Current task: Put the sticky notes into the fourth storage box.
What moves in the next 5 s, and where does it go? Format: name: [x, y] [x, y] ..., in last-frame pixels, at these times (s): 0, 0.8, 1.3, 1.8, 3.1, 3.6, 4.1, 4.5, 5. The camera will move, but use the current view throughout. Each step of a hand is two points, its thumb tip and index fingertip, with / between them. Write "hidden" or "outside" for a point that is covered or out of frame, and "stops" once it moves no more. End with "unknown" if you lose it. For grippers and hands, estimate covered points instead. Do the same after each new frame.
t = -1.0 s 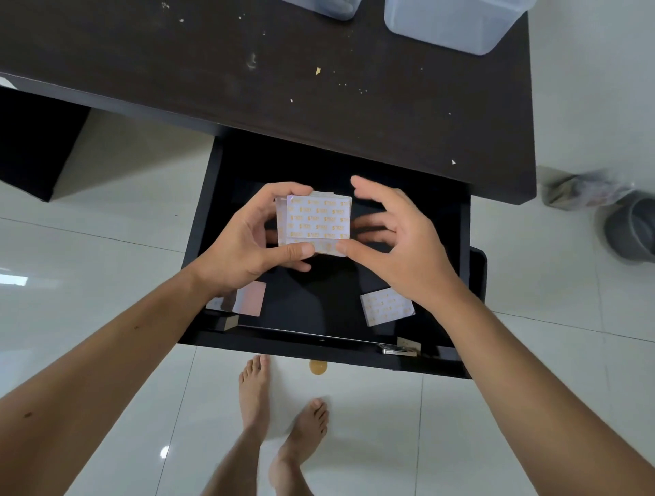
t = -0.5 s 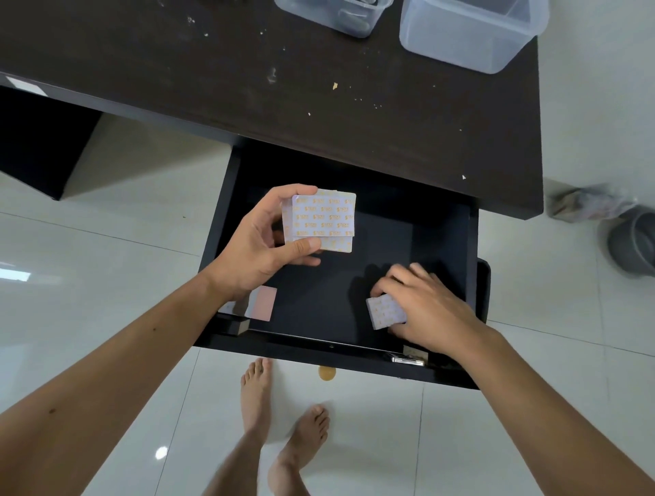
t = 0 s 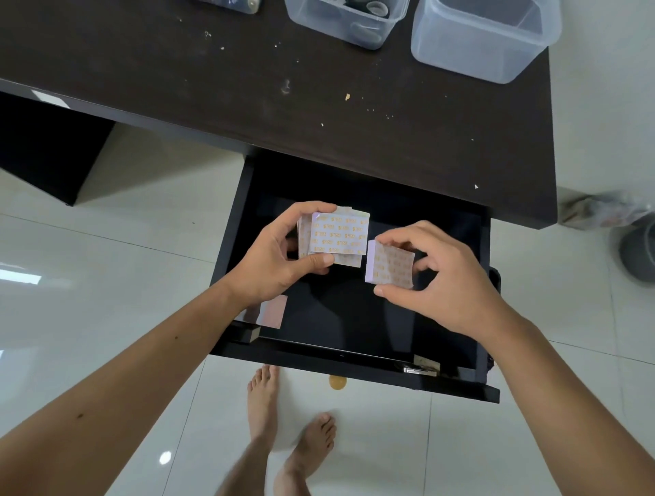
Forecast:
stack of sticky note pads: [334, 234] [251, 202] [226, 204] [241, 198] [387, 116] outside outside [481, 24] [471, 34]
lilac sticky note pad: [390, 265] [240, 194] [208, 201] [227, 192] hidden hidden hidden hidden hidden
pink sticky note pad: [265, 311] [265, 311] [260, 309] [272, 298] [410, 109] outside outside [492, 7] [480, 21]
left hand: [328, 260]/[329, 214] [247, 234]/[237, 182] [218, 239]/[206, 188] [233, 232]/[221, 182] [388, 161]/[348, 57] outside outside [497, 7]/outside [489, 8]/[449, 17]
right hand: [379, 291]/[379, 245] [295, 251]/[328, 170] [262, 313]/[258, 290] [281, 298]/[273, 282] [440, 87]/[406, 89] outside outside outside/[495, 13] [493, 4]/[494, 29]

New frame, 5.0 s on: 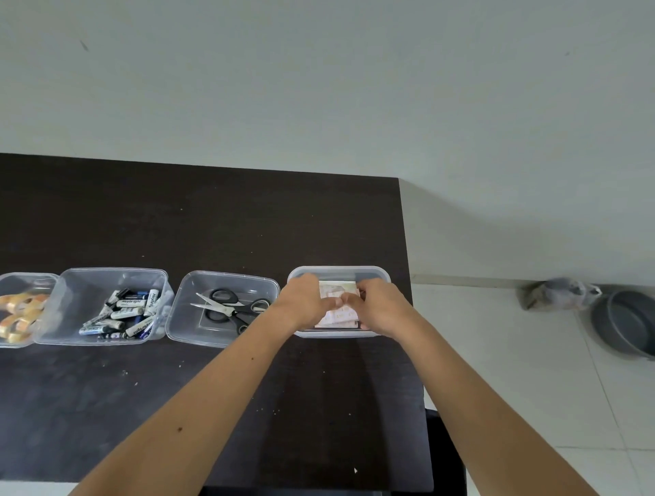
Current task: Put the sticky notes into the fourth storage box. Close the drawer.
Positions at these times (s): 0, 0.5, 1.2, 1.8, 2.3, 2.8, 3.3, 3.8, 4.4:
black drawer with wooden knob: outside outside outside outside outside [275, 478] [268, 460] [265, 468] [252, 493]
left hand: [341, 298]/[316, 300] [338, 301]/[318, 284] [266, 488]/[259, 450] outside outside outside/[168, 482] [224, 469]/[190, 442] [204, 452]/[188, 435] [228, 472]/[195, 447]
right hand: [345, 291]/[353, 302] [348, 290]/[355, 280] [344, 481]/[349, 459] outside outside outside [294, 469]/[326, 439] [314, 454]/[327, 434] [282, 479]/[322, 440]

